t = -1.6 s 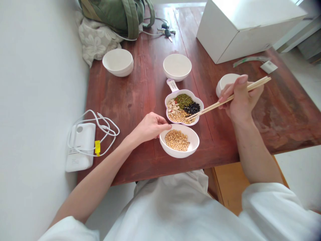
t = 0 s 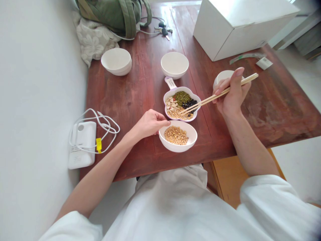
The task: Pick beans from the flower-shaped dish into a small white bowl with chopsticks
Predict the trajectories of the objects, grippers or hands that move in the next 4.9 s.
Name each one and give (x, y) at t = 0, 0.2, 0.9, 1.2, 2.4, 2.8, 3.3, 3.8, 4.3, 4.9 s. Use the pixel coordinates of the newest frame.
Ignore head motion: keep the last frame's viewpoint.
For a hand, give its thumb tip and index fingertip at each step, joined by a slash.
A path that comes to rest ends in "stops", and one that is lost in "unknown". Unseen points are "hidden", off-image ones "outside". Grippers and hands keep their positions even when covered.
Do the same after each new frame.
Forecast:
pair of wooden chopsticks: (219, 94) (217, 94) (217, 94) (215, 96) (211, 96) (206, 99) (212, 97) (209, 97) (208, 96) (206, 97)
right hand: (241, 67)/(218, 94) (238, 67)/(218, 95) (238, 69)/(216, 95) (231, 71)/(213, 95) (225, 79)/(207, 99) (218, 82)/(204, 100) (236, 71)/(215, 97) (224, 79)/(207, 98) (223, 80)/(207, 97) (212, 87)/(204, 98)

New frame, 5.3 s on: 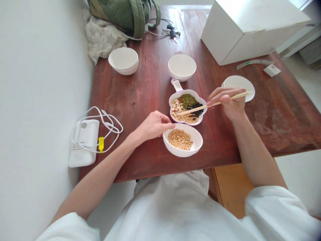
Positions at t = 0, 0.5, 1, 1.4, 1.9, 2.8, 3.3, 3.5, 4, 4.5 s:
right hand: (223, 97)/(209, 106) (227, 93)/(210, 106) (223, 94)/(207, 102) (222, 93)/(209, 106) (245, 82)/(219, 102) (236, 83)/(216, 101) (223, 88)/(210, 102) stops

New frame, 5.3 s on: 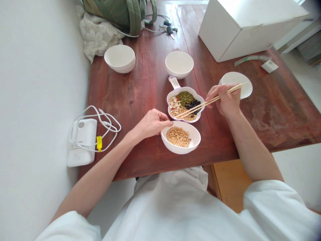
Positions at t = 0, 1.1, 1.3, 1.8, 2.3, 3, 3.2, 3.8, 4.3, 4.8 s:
pair of wooden chopsticks: (212, 100) (211, 100) (211, 101) (212, 99) (216, 98) (213, 99) (213, 99) (213, 99) (218, 98) (219, 98)
right hand: (220, 84)/(207, 100) (220, 84)/(206, 100) (221, 84)/(207, 101) (229, 80)/(210, 99) (236, 80)/(214, 98) (226, 83)/(208, 100) (225, 84)/(208, 101) (227, 78)/(210, 100) (244, 70)/(221, 98) (233, 79)/(214, 99)

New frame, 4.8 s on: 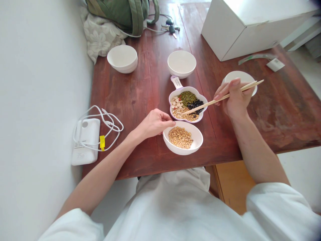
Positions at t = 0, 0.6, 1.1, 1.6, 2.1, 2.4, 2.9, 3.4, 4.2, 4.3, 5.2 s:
pair of wooden chopsticks: (223, 98) (235, 95) (231, 99) (235, 93) (223, 100) (231, 95) (228, 96) (224, 99) (223, 100) (223, 101) (218, 100)
right hand: (237, 78)/(217, 99) (266, 65)/(236, 97) (247, 76)/(229, 103) (263, 64)/(234, 93) (234, 82)/(218, 100) (263, 67)/(234, 96) (252, 71)/(227, 97) (243, 77)/(222, 100) (240, 79)/(222, 102) (241, 79)/(222, 102) (230, 86)/(212, 103)

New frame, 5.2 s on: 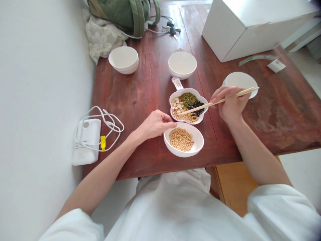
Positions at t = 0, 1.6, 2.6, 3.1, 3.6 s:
pair of wooden chopsticks: (219, 101) (216, 100) (239, 182) hidden hidden
small white bowl of soybeans: (184, 139) (184, 139) (183, 140) (174, 150) (167, 142)
left hand: (177, 126)/(174, 130) (178, 126)/(174, 130) (179, 126)/(176, 130) (177, 136)/(176, 133) (173, 128)/(170, 127)
right hand: (231, 87)/(213, 104) (228, 78)/(215, 100) (282, 229)/(254, 194) unknown

